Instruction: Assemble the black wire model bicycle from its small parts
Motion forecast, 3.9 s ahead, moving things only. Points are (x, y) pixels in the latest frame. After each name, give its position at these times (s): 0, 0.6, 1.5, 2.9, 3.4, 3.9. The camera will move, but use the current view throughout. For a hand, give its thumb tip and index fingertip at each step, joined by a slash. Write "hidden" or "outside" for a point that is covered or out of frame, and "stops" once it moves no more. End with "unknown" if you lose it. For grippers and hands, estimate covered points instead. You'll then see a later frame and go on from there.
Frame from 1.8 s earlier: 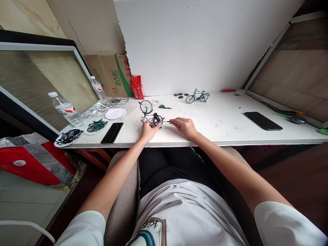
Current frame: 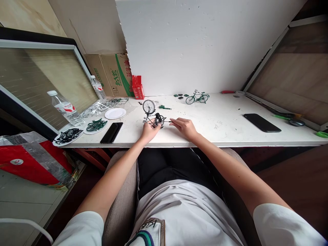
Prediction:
right hand: (171, 124)/(169, 121) (171, 123)/(174, 127) (171, 123)/(173, 126) (171, 125)/(172, 124) stops

